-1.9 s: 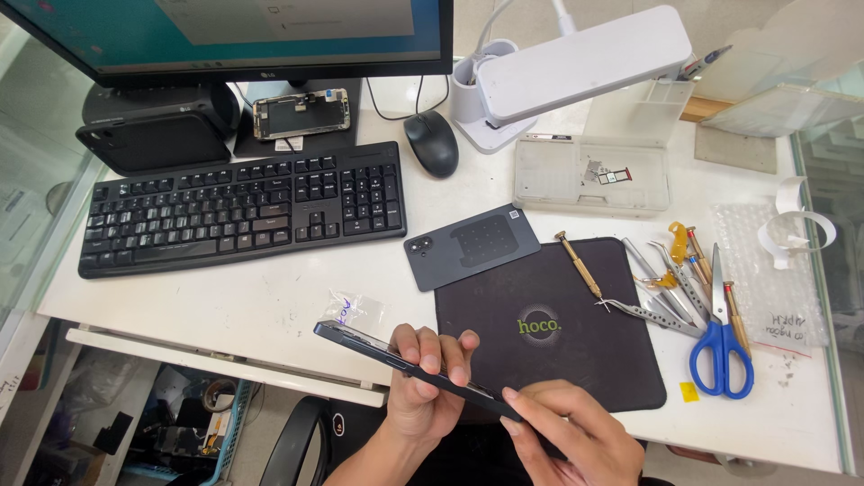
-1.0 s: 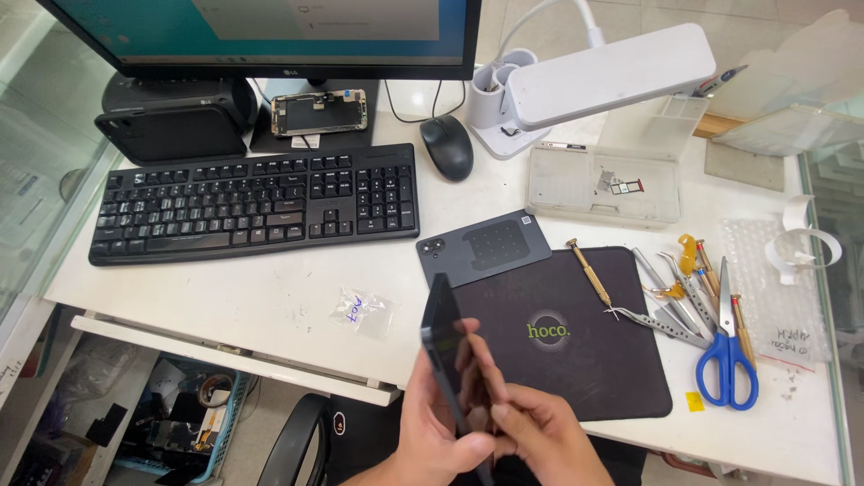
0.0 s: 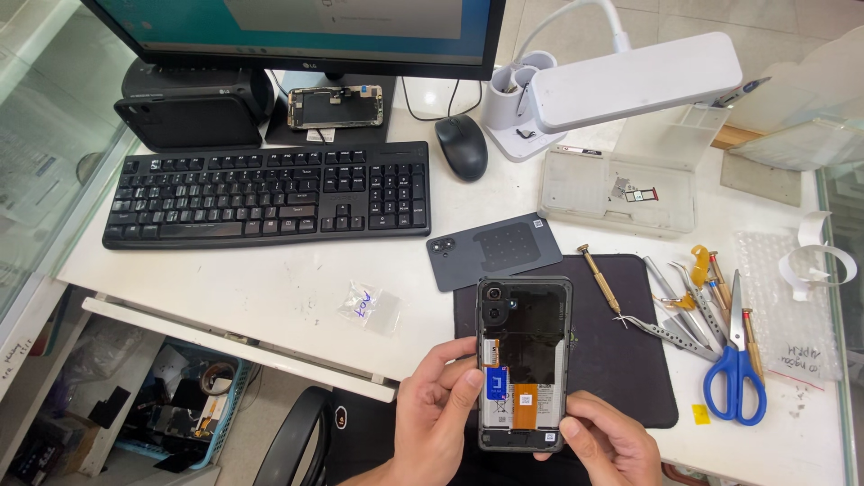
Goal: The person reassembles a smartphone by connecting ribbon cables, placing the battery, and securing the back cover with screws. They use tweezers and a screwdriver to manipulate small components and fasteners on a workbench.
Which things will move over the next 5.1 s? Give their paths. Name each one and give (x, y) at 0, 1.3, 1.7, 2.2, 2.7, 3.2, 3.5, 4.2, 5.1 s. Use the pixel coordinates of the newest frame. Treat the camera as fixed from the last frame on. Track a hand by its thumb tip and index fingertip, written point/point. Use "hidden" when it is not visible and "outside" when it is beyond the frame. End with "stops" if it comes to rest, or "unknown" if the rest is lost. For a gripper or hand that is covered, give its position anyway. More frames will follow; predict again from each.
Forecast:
smartphone with exposed internals: (522, 363) (566, 366) (555, 361) (550, 354) (548, 351) (548, 351) (548, 351) (548, 351) (543, 357)
gray phone back cover: (494, 251) (504, 250) (531, 289) (532, 269) (516, 256) (549, 271) (557, 277) (555, 258) (508, 244)
brass precision screwdriver: (602, 283) (602, 283) (602, 283) (602, 283) (602, 283) (641, 282) (656, 278) hidden hidden
left hand: (472, 374)/(482, 344) (438, 284)/(456, 259) (477, 248)/(488, 250) (480, 226)/(488, 230) (465, 222)/(476, 223) (503, 242)/(511, 232) (512, 249)/(521, 236) (478, 263)/(476, 228) (506, 397)/(526, 316)
right hand: (570, 421)/(549, 401) (621, 364)/(615, 349) (577, 412)/(593, 326) (576, 406)/(587, 325) (612, 320)/(628, 295) (639, 287)/(649, 282) (638, 278)/(642, 253) (574, 302)/(592, 220) (528, 285)/(529, 205)

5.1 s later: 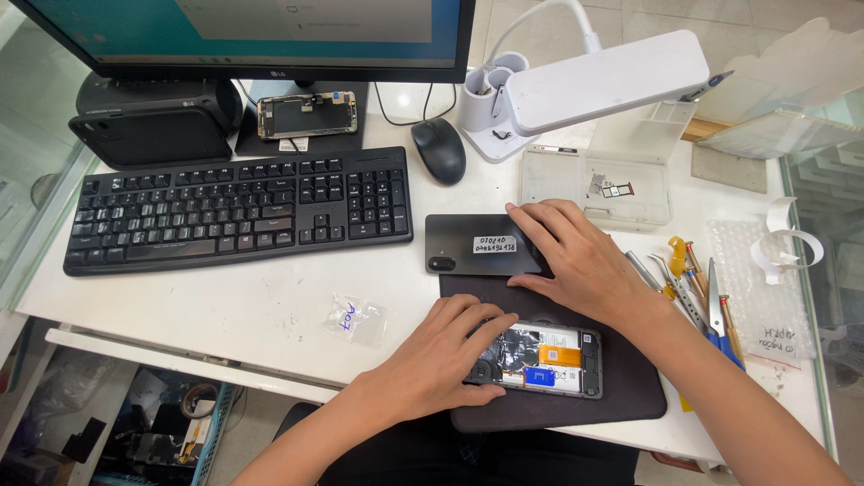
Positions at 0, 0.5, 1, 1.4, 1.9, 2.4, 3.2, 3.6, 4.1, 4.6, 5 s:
smartphone with exposed internals: (532, 356) (533, 355) (530, 345) (552, 310) (531, 328) (531, 363) (550, 409) (571, 367) (559, 310) (564, 249) (571, 247)
gray phone back cover: (491, 244) (490, 251) (493, 265) stops
left hand: (497, 398)/(513, 317) (498, 399)/(516, 317) (512, 391)/(506, 289) (520, 305)/(506, 270) (538, 361)/(503, 285) (541, 384)/(502, 295) (507, 364)/(587, 337) (521, 314)/(611, 295) (511, 260)/(602, 245) (544, 213)/(615, 225) (589, 263)/(558, 205)
right hand: (513, 286)/(511, 206) (514, 288)/(508, 216) (543, 399)/(528, 288) (567, 333)/(553, 335) (552, 360)/(537, 330) (555, 421)/(557, 339) outside/(606, 477) (622, 452)/(630, 445) (590, 398)/(613, 387) (639, 261)/(653, 216) (575, 295)/(579, 224)

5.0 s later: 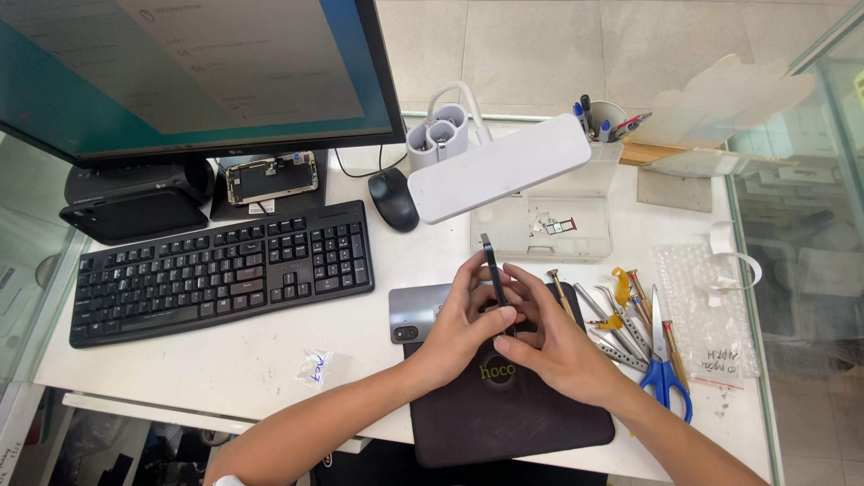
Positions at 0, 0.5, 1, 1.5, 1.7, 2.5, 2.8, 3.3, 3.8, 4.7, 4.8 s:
smartphone with exposed internals: (499, 290) (494, 320) (543, 347) (541, 348) (541, 348) (531, 344) (536, 352) (517, 371) (497, 379) stops
left hand: (508, 310)/(488, 251) (497, 321)/(482, 262) (476, 380)/(505, 292) (468, 326)/(493, 303) (473, 326)/(495, 311) (478, 329)/(491, 316) (473, 326)/(494, 312) (458, 410)/(464, 318) (461, 431)/(461, 350) (460, 419)/(456, 340) (460, 422)/(456, 341)
right hand: (497, 341)/(505, 269) (495, 358)/(506, 273) (551, 344)/(510, 308) (545, 332)/(507, 320) (543, 344)/(508, 326) (533, 340)/(505, 326) (528, 328)/(505, 322) (520, 406)/(517, 319) (498, 413)/(492, 346) (495, 416)/(492, 345) (497, 421)/(494, 344)

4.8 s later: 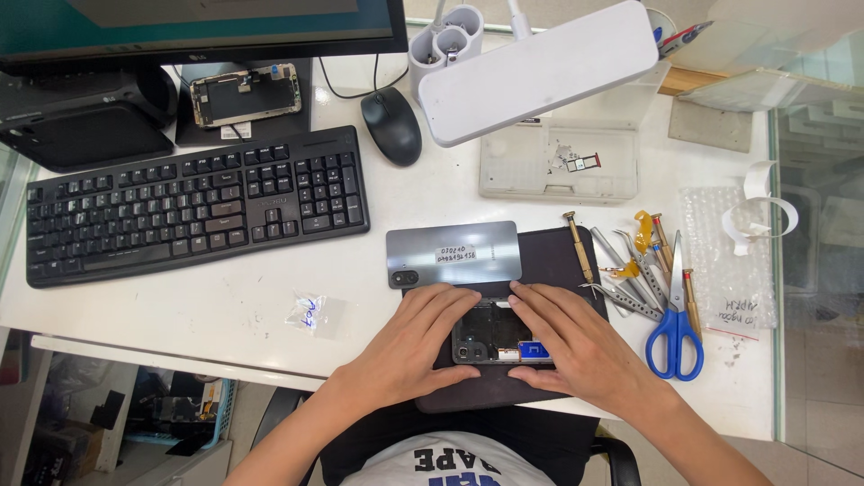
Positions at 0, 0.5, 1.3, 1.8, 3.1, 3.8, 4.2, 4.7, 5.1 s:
smartphone with exposed internals: (516, 333) (527, 336) (514, 332) (480, 277) (467, 254) (471, 256) (474, 248) (490, 251) (481, 253)
gray phone back cover: (454, 255) (454, 255) (445, 267) (457, 354) (455, 367) (480, 365) stops
left hand: (475, 378)/(473, 295) (428, 327)/(424, 271) (381, 248)/(401, 258) (385, 322)/(409, 335) (383, 323)/(410, 341) (434, 343)/(440, 341) (452, 383)/(441, 324) (451, 404)/(451, 332) (455, 403)/(456, 338)
right hand: (513, 378)/(515, 298) (554, 379)/(563, 310) (521, 371)/(524, 306) (504, 313)/(486, 259) (480, 290)/(480, 232) (509, 300)/(507, 239) (484, 282)/(479, 209) (514, 235)/(509, 237) (492, 242)/(492, 239)

